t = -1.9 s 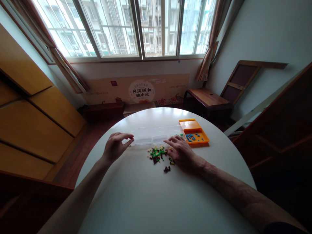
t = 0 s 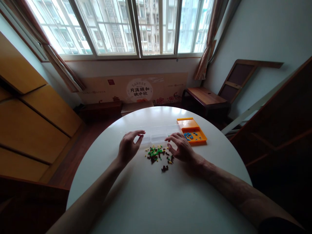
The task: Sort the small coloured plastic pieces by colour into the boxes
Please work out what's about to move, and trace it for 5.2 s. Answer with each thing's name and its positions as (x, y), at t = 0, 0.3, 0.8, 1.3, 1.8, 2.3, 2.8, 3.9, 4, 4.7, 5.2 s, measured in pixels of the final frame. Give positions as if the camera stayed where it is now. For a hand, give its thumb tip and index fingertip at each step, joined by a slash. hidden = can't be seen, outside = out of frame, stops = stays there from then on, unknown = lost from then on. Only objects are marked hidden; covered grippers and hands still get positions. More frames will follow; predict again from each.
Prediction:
small pale yellow plastic piece: hidden hidden hidden (158, 150) (143, 138) (143, 137) (142, 137) hidden hidden hidden hidden
left hand: (143, 136)/(145, 134) (154, 146)/(156, 145) (153, 147)/(154, 147) (159, 151)/(158, 153) (142, 139)/(143, 139) (143, 137)/(142, 138) (141, 137)/(141, 139) (154, 150)/(153, 152) (157, 151)/(156, 152) (158, 149)/(157, 150) (161, 151)/(159, 150)
right hand: (169, 144)/(166, 142) (172, 148)/(170, 148) (169, 146)/(169, 148) (165, 149)/(165, 150) (170, 146)/(169, 148) (170, 146)/(169, 148) (170, 146)/(169, 148) (169, 147)/(169, 149) (169, 146)/(169, 148) (169, 146)/(168, 147) (165, 149)/(165, 150)

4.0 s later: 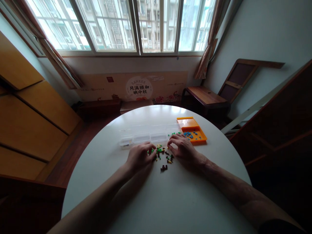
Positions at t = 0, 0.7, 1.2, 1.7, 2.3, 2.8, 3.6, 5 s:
small yellow plastic piece: hidden hidden (160, 149) (161, 149) (130, 137) (130, 140) hidden hidden
left hand: (156, 150)/(155, 152) (158, 148)/(156, 149) (161, 151)/(159, 150) (160, 151)/(160, 150) (129, 137)/(128, 139) (128, 140)/(127, 142) (154, 155)/(154, 155) (158, 159)/(157, 159)
right hand: (169, 145)/(169, 147) (169, 146)/(168, 146) (165, 149)/(165, 149) (165, 151)/(164, 151) (174, 144)/(173, 147) (168, 153)/(168, 153) (169, 151)/(170, 153) (168, 153)/(169, 155)

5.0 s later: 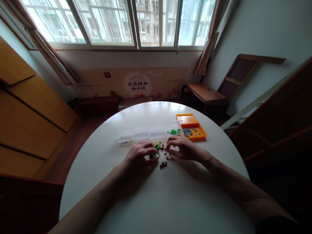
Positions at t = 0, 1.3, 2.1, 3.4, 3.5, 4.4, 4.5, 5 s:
small green plastic piece: hidden (160, 151) (175, 132) hidden hidden hidden hidden hidden
small green plastic piece: hidden hidden hidden (154, 156) (155, 156) (161, 148) (160, 148) (177, 130)
left hand: (158, 156)/(156, 157) (157, 152)/(156, 152) (155, 150)/(152, 150) (153, 157)/(151, 158) (154, 157)/(151, 158) (161, 151)/(161, 152) (160, 150)/(161, 151) (153, 149)/(154, 150)
right hand: (168, 151)/(168, 152) (162, 156)/(162, 154) (174, 132)/(175, 133) (177, 131)/(176, 129) (176, 132)/(175, 130) (162, 152)/(163, 151) (162, 151)/(162, 151) (178, 130)/(177, 127)

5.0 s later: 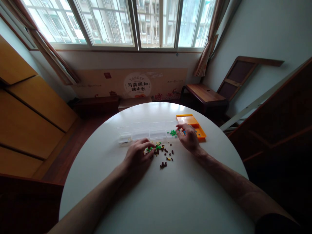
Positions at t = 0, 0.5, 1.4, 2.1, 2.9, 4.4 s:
small green plastic piece: hidden hidden (160, 149) (160, 148) (175, 130) hidden
right hand: (178, 130)/(177, 128) (163, 149)/(160, 146) (163, 151)/(161, 150) (162, 153)/(160, 151) (177, 129)/(176, 130) (165, 145)/(164, 145)

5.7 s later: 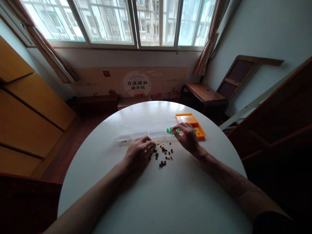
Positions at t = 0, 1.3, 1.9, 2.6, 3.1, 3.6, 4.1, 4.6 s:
small green plastic piece: hidden (152, 144) (152, 143) (154, 144) (159, 145) (172, 130) hidden hidden
right hand: (173, 130)/(173, 132) (172, 131)/(172, 131) (167, 141)/(169, 143) (166, 141)/(165, 141) (162, 146)/(162, 147) (173, 132)/(172, 129) (169, 136)/(168, 135) (167, 140)/(165, 138)

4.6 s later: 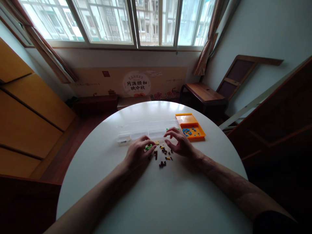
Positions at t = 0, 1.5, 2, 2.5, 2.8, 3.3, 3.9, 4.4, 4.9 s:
small green plastic piece: hidden (149, 149) (151, 146) (159, 150) (166, 138) (171, 132) hidden hidden hidden
small green plastic piece: hidden hidden hidden hidden hidden (149, 150) (149, 150) (151, 146) (159, 152)
left hand: (155, 146)/(155, 147) (147, 151)/(148, 151) (150, 146)/(150, 147) (160, 149)/(159, 151) (152, 146)/(151, 149) (147, 153)/(147, 152) (149, 153)/(148, 153) (150, 147)/(150, 148) (158, 152)/(157, 153)
right hand: (166, 141)/(165, 138) (172, 134)/(171, 132) (168, 139)/(167, 138) (160, 151)/(161, 150) (167, 139)/(167, 140) (172, 134)/(172, 134) (170, 137)/(169, 137) (164, 146)/(163, 146) (160, 154)/(161, 153)

